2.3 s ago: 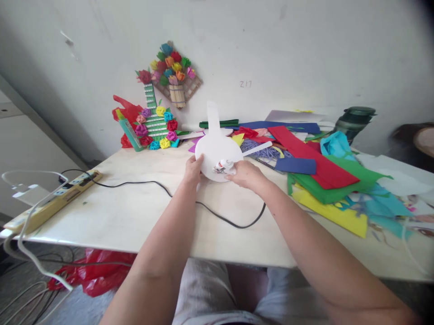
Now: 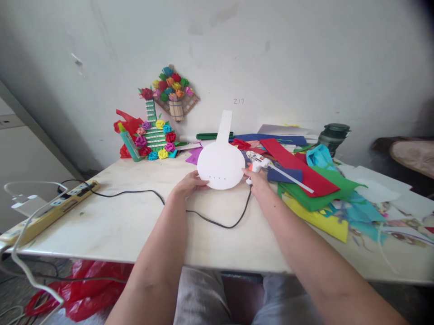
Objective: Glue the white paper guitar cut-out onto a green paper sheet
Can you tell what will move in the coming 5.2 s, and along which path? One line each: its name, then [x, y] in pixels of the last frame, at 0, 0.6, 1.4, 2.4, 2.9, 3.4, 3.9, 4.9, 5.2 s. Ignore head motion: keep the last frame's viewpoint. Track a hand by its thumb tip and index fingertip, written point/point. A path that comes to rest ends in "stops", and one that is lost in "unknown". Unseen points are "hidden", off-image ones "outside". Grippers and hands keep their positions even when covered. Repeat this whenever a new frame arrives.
white paper guitar cut-out: [221, 162] [210, 151] [215, 167] [222, 168] [214, 156] [205, 151] [220, 166] [214, 163] [214, 163]
white hot glue gun: [258, 162] [257, 163] [264, 163] [252, 164] [255, 163] [237, 166] [241, 164] [237, 156] [236, 158]
left hand: [209, 182]/[210, 173] [204, 174]/[201, 167] unknown
right hand: [243, 169]/[248, 164] [242, 169]/[248, 165] [249, 167]/[255, 165] [240, 170]/[244, 166] [244, 167]/[248, 166] [238, 174]/[240, 170] [242, 173]/[244, 166] [232, 166]/[227, 162] [232, 166]/[225, 162]

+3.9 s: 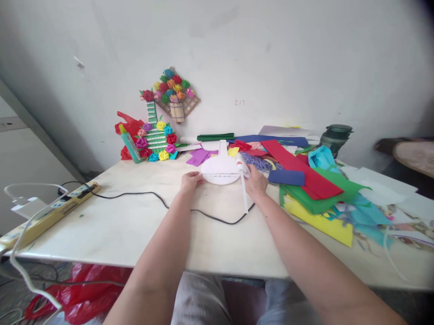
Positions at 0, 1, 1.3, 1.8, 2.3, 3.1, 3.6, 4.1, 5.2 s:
white paper guitar cut-out: [221, 168] [214, 165] [214, 165] [221, 168] [220, 168] [220, 168] [221, 168] [224, 161] [228, 157]
white hot glue gun: [242, 166] [238, 158] [238, 160] [183, 153] [174, 171] [166, 174] stops
left hand: [204, 174]/[201, 173] [230, 177]/[230, 172] [234, 178]/[234, 176] [184, 164]/[182, 167] [170, 176]/[167, 176] [159, 174]/[155, 163] unknown
right hand: [243, 174]/[245, 168] [233, 168]/[228, 164] [233, 168]/[226, 163] [227, 177]/[227, 169] [231, 178]/[229, 175] [238, 175]/[236, 173] [240, 172]/[240, 170] [244, 169]/[245, 168] [242, 171]/[241, 171]

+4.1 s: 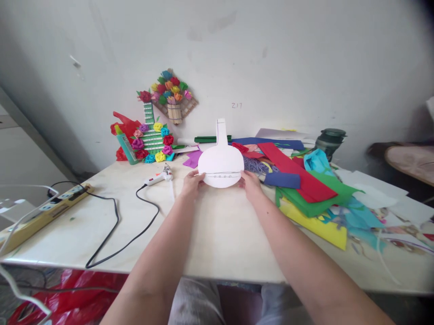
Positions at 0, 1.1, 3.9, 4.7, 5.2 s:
white paper guitar cut-out: [221, 163] [225, 160] [242, 145] stops
left hand: [205, 174]/[203, 171] [220, 178]/[221, 178] [239, 160]/[240, 160] stops
right hand: [240, 172]/[241, 170] [238, 173]/[238, 173] [294, 147]/[294, 144] [297, 149]/[294, 150] [303, 138]/[299, 143]

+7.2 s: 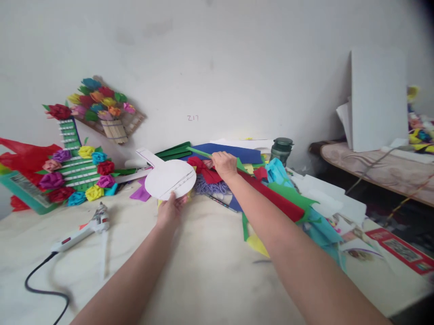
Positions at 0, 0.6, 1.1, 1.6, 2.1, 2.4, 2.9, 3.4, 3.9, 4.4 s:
white paper guitar cut-out: [170, 178] [166, 200] [139, 211] stops
green paper sheet: [207, 155] [184, 155] [185, 181] [189, 209] [188, 212] [188, 215] [188, 215] [186, 212] [186, 212] [183, 208]
left hand: [175, 193]/[175, 189] [162, 210]/[159, 220] [163, 195]/[170, 191] [154, 205]/[163, 208] [150, 209]/[159, 208] [151, 209]/[159, 211] [151, 211]/[160, 212] [148, 210]/[156, 211] stops
right hand: [211, 157]/[213, 160] [205, 149]/[196, 141] [207, 140]/[213, 153] [217, 182]/[202, 191] [215, 185]/[196, 191] [214, 186]/[196, 192] [213, 187]/[200, 191] [212, 191]/[202, 191] [212, 189]/[201, 192] [207, 195]/[206, 183]

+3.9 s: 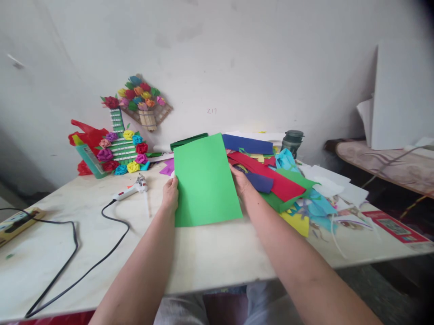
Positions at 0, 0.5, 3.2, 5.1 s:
white paper guitar cut-out: [174, 174] [174, 174] [174, 174] [189, 175]
green paper sheet: [205, 181] [203, 179] [200, 182] [226, 172]

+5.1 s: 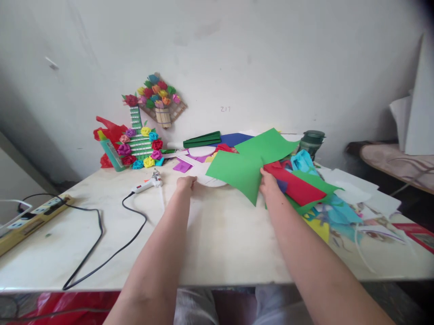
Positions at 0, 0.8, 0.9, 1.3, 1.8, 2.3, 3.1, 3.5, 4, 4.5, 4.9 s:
white paper guitar cut-out: [202, 172] [211, 189] [211, 193] [215, 145] [217, 145] [212, 138] [223, 118] [219, 113] [213, 108] [214, 100] [209, 101]
green paper sheet: [239, 172] [234, 169] [230, 172] [215, 180] [214, 180] [214, 177] [220, 162] [218, 158] [216, 154] [217, 150] [213, 149]
left hand: [197, 177]/[193, 178] [193, 177]/[192, 177] [193, 177]/[193, 177] [192, 179]/[192, 177] [186, 173]/[195, 175] [193, 178]/[196, 175] [202, 182]/[204, 180] [203, 182]/[204, 179] [201, 180]/[202, 175] [201, 179]/[202, 175] [200, 177]/[200, 172]
right hand: [259, 169]/[258, 166] [258, 164]/[254, 162] [252, 164]/[250, 163] [239, 170]/[239, 171] [237, 173]/[238, 175] [234, 174]/[234, 174] [238, 169]/[237, 166] [237, 168]/[236, 166] [234, 171]/[233, 168] [235, 169]/[233, 167] [232, 174]/[231, 168]

